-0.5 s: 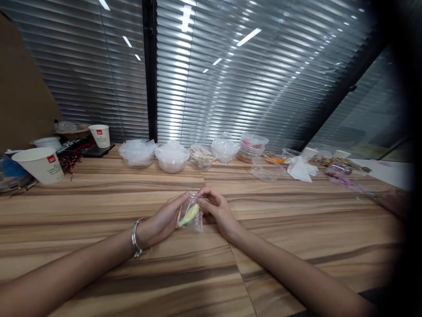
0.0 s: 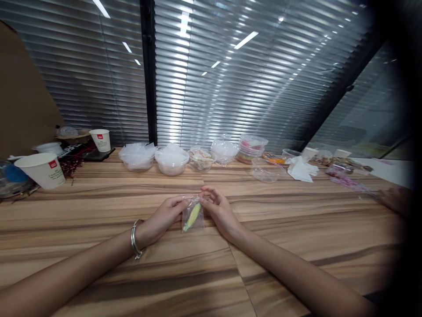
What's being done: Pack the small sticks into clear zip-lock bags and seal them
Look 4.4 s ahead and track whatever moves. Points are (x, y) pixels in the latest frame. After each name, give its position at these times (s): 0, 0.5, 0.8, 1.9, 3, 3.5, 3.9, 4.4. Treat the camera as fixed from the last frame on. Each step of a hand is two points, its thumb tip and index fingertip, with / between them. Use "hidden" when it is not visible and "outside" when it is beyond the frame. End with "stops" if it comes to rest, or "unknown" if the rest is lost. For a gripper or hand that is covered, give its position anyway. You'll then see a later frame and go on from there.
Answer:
small clear zip-lock bag with a yellow-green item inside: (193, 215) (193, 217) (193, 219) (192, 214) (190, 215) (190, 217) (190, 220) (191, 223)
left hand: (193, 201)/(202, 199) (194, 204)/(195, 210) (194, 204)/(193, 211) (192, 202)/(191, 205) (191, 205)/(188, 203) (190, 202)/(189, 204) (191, 203)/(189, 206) (192, 207)/(190, 210)
right hand: (202, 200)/(205, 189) (198, 204)/(200, 195) (197, 204)/(200, 197) (199, 203)/(203, 195) (200, 201)/(202, 204) (197, 204)/(200, 208) (196, 204)/(200, 208) (194, 208)/(195, 211)

